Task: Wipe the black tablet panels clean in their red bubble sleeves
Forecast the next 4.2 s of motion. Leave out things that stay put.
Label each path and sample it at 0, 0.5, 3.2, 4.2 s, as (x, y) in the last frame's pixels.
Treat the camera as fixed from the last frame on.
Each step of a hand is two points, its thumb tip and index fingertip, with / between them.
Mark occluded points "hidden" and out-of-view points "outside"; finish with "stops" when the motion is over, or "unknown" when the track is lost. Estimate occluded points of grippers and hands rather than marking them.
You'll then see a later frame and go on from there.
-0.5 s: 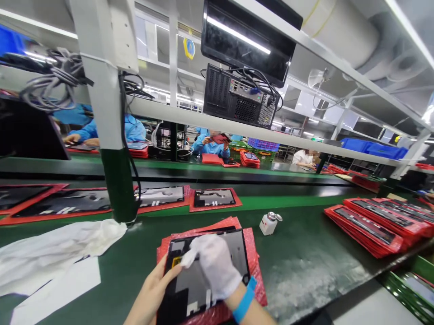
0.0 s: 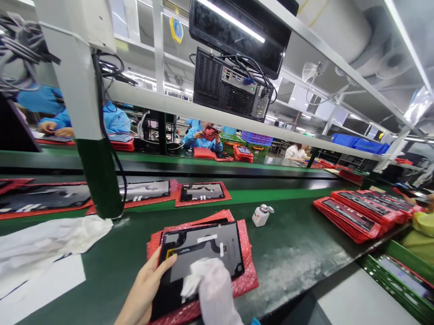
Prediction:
white wiping cloth: (192, 282) (239, 249) (213, 212) (202, 239)
black tablet panel: (198, 265) (204, 246) (203, 245) (196, 269)
red bubble sleeve: (207, 273) (207, 273) (196, 247) (203, 267)
left hand: (180, 253)/(178, 239) (190, 228)/(187, 217) (175, 236)/(171, 229) (173, 258)/(172, 243)
right hand: (212, 260)/(213, 255) (243, 247)/(239, 249) (207, 215)/(213, 217) (208, 232)/(197, 245)

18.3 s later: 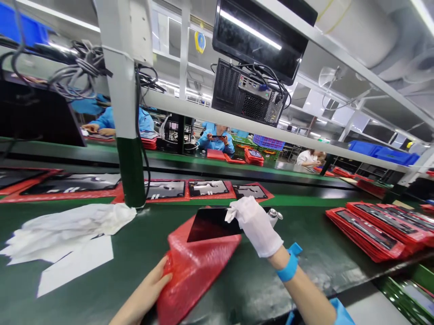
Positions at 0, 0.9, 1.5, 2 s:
white wiping cloth: (233, 213) (185, 260) (224, 261) (255, 261)
black tablet panel: (214, 226) (204, 285) (203, 278) (204, 272)
red bubble sleeve: (198, 266) (207, 261) stops
left hand: (177, 269)/(178, 254) (178, 270)/(175, 256) (179, 269)/(178, 253) (184, 257)/(180, 242)
right hand: (237, 207)/(229, 212) (194, 254)/(188, 257) unknown

